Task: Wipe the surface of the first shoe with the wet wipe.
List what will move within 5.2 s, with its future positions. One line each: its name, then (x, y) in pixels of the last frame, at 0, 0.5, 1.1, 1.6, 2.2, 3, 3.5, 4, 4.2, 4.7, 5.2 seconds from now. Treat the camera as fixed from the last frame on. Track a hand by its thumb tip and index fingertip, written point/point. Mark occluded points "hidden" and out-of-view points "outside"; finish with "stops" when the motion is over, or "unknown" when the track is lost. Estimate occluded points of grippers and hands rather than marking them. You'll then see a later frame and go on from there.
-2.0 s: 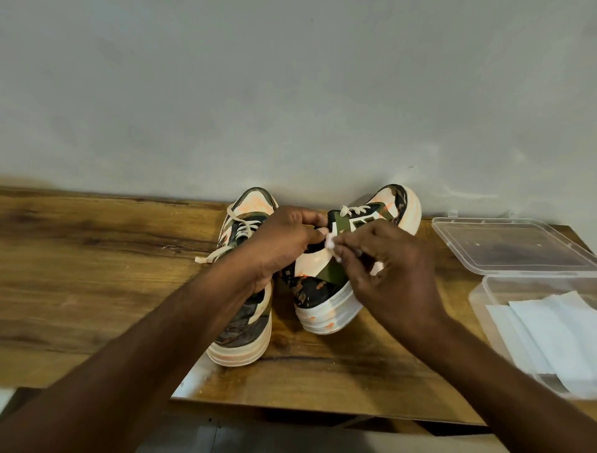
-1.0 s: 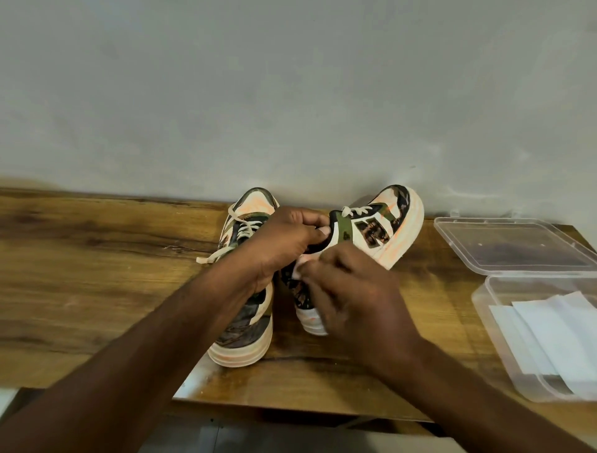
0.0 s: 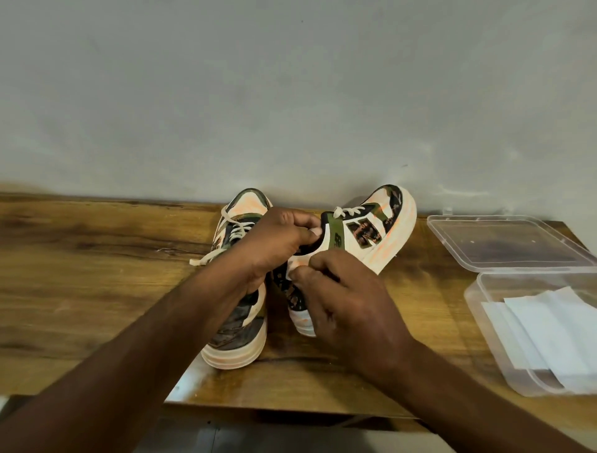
green, black and white sneaker: (347, 243) (345, 243) (346, 244) (345, 242) (338, 262) (343, 265) stops
crumpled white wet wipe: (294, 267) (297, 270) (297, 274) (302, 270) (337, 252) (373, 228) (376, 229) (373, 230) (359, 234) stops
left hand: (316, 236)/(328, 241) (315, 235)/(326, 239) (321, 228)/(322, 238) (320, 232)/(322, 241) (321, 233)/(324, 243) (324, 235)/(328, 243) (331, 236)/(339, 239) (331, 236)/(335, 246) (331, 236)/(332, 248) (330, 238)/(329, 250) (325, 239)/(336, 239)
right hand: (307, 281)/(300, 268) (312, 285)/(302, 267) (313, 284)/(304, 267) (315, 283)/(303, 266) (353, 264)/(346, 256) (384, 238)/(378, 233) (387, 238)/(379, 230) (385, 243)/(379, 236) (372, 248)/(362, 240) (372, 250)/(361, 242) (369, 250)/(358, 238)

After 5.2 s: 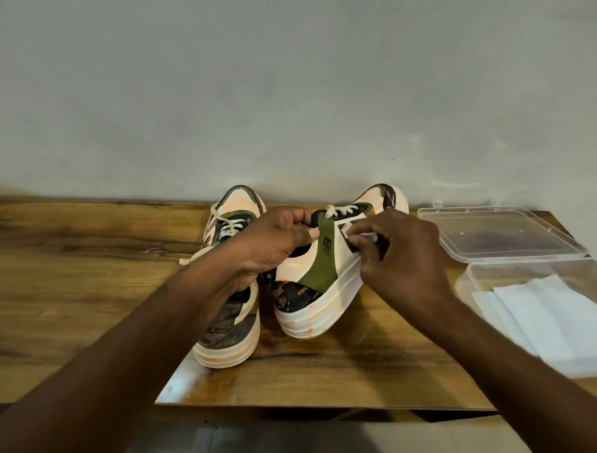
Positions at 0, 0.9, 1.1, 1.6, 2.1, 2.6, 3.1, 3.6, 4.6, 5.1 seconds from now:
crumpled white wet wipe: (348, 229) (352, 224) (325, 239) (326, 220) (341, 226) (365, 246) (357, 231) (359, 223) (326, 228) (334, 233)
left hand: (315, 234)/(326, 234) (313, 235)/(326, 229) (309, 237)/(323, 230) (310, 236)/(321, 228) (313, 239)/(323, 230) (317, 242)/(327, 234) (316, 244)/(327, 236) (308, 244)/(319, 230) (314, 229)/(330, 233) (326, 233)/(329, 235)
right hand: (360, 244)/(348, 232) (366, 235)/(355, 224) (340, 253)/(327, 239) (341, 226)/(330, 219) (360, 231)/(344, 225) (378, 248)/(365, 241) (367, 237)/(355, 227) (370, 233)/(362, 221) (339, 234)/(329, 225) (342, 243)/(331, 231)

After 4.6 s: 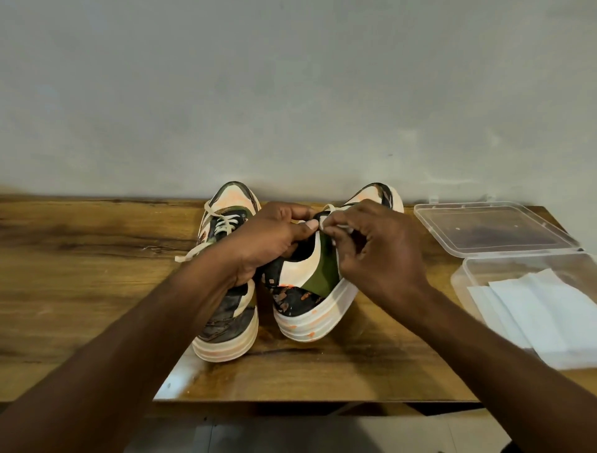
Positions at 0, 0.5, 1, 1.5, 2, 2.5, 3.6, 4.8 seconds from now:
green, black and white sneaker: (326, 263) (327, 261) (326, 261) (331, 273) (326, 285) (318, 257) (317, 261) (327, 261)
crumpled white wet wipe: (324, 223) (331, 229) (329, 237) (378, 213) (374, 224) (374, 215) (355, 232) (383, 213)
left hand: (312, 225)/(328, 229) (324, 229)/(327, 231) (324, 250)/(323, 229) (315, 271)/(325, 250) (305, 270)/(314, 254) (317, 231)/(302, 209) (343, 253)/(328, 204) (348, 253)/(327, 205)
right hand: (336, 229)/(327, 221) (340, 238)/(329, 226) (339, 250)/(329, 240) (381, 219)/(380, 208) (372, 223)/(373, 219) (374, 230)/(374, 202) (354, 233)/(348, 221) (390, 219)/(386, 206)

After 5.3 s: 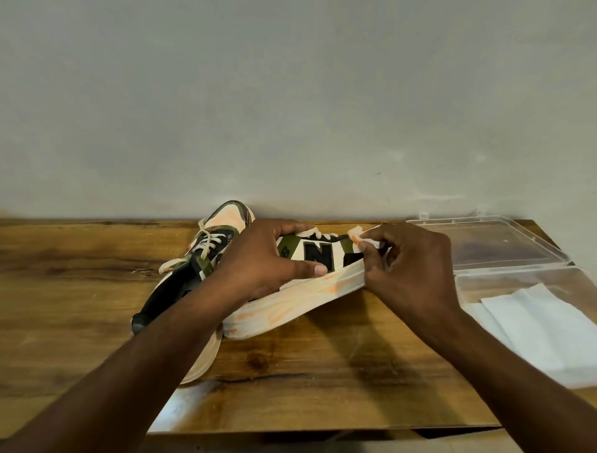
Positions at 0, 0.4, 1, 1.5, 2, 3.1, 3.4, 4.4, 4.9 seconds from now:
green, black and white sneaker: (313, 278) (312, 277) (311, 279) (315, 282) (320, 282) (331, 280) (328, 277) stops
crumpled white wet wipe: (360, 237) (371, 231) (371, 231) (364, 236) (365, 246) (389, 243) (379, 245) (358, 253) (365, 247)
left hand: (332, 269)/(313, 225) (330, 270)/(310, 223) (329, 270)/(309, 223) (333, 274)/(314, 224) (338, 281)/(323, 226) (342, 289)/(334, 228) (338, 286)/(330, 227) stops
right hand: (362, 248)/(360, 236) (373, 239)/(374, 236) (374, 237)/(377, 236) (367, 244)/(366, 240) (370, 252)/(361, 246) (395, 243)/(391, 237) (387, 246)/(383, 238) (356, 254)/(354, 246) (369, 249)/(364, 243)

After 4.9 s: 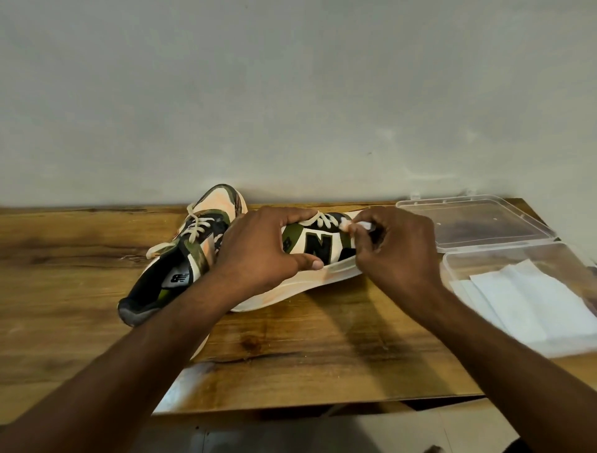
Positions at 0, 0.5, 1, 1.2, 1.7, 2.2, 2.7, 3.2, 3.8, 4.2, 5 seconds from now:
crumpled white wet wipe: (351, 225) (357, 226) (360, 234) (354, 236) (354, 251) (354, 249) (355, 236) (348, 235) (376, 226) (370, 227) (351, 244)
left hand: (327, 262)/(316, 205) (329, 270)/(324, 212) (324, 279)/(326, 223) (323, 283)/(327, 227) (326, 278)/(328, 209) (339, 260)/(312, 188) (335, 261)/(318, 196) (333, 257)/(321, 203) (321, 239)/(312, 211) stops
right hand: (354, 227)/(350, 221) (359, 226)/(356, 226) (360, 233)/(358, 234) (357, 241)/(352, 240) (353, 253)/(348, 254) (350, 251)/(347, 252) (352, 241)/(350, 241) (348, 242)/(345, 241) (379, 233)/(376, 231) (369, 229)/(365, 229) (348, 249)/(341, 248)

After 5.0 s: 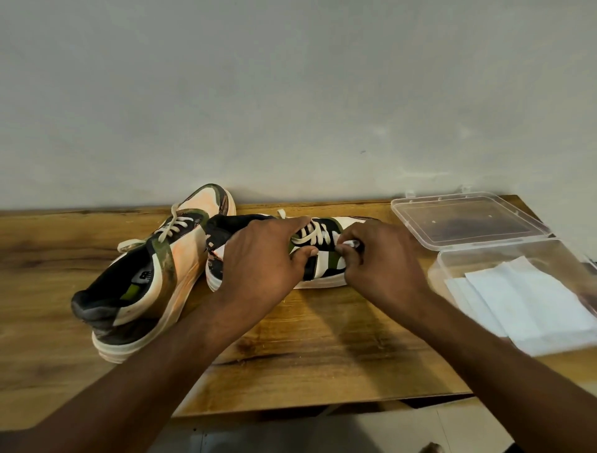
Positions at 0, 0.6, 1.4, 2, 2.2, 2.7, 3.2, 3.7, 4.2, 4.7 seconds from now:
green, black and white sneaker: (304, 252) (306, 252) (304, 252) (304, 251) (303, 251) (287, 259) (287, 256) (288, 255) (289, 257) (289, 261)
crumpled white wet wipe: (348, 243) (366, 229) (356, 219) (358, 243) (381, 220) (364, 219) (369, 224) (371, 215) (368, 216) (361, 226)
left hand: (318, 239)/(310, 208) (319, 240)/(310, 210) (320, 241)/(311, 211) (318, 241)/(311, 211) (315, 241)/(308, 212) (307, 227)/(296, 210) (305, 224)/(297, 207) (306, 222)/(297, 206) (306, 226)/(297, 208) (308, 230)/(299, 213)
right hand: (345, 248)/(338, 247) (366, 233)/(363, 231) (358, 225)/(355, 225) (354, 247)/(351, 244) (381, 227)/(383, 222) (373, 230)/(369, 220) (370, 232)/(365, 224) (377, 223)/(372, 216) (376, 223)/(372, 217) (367, 232)/(362, 226)

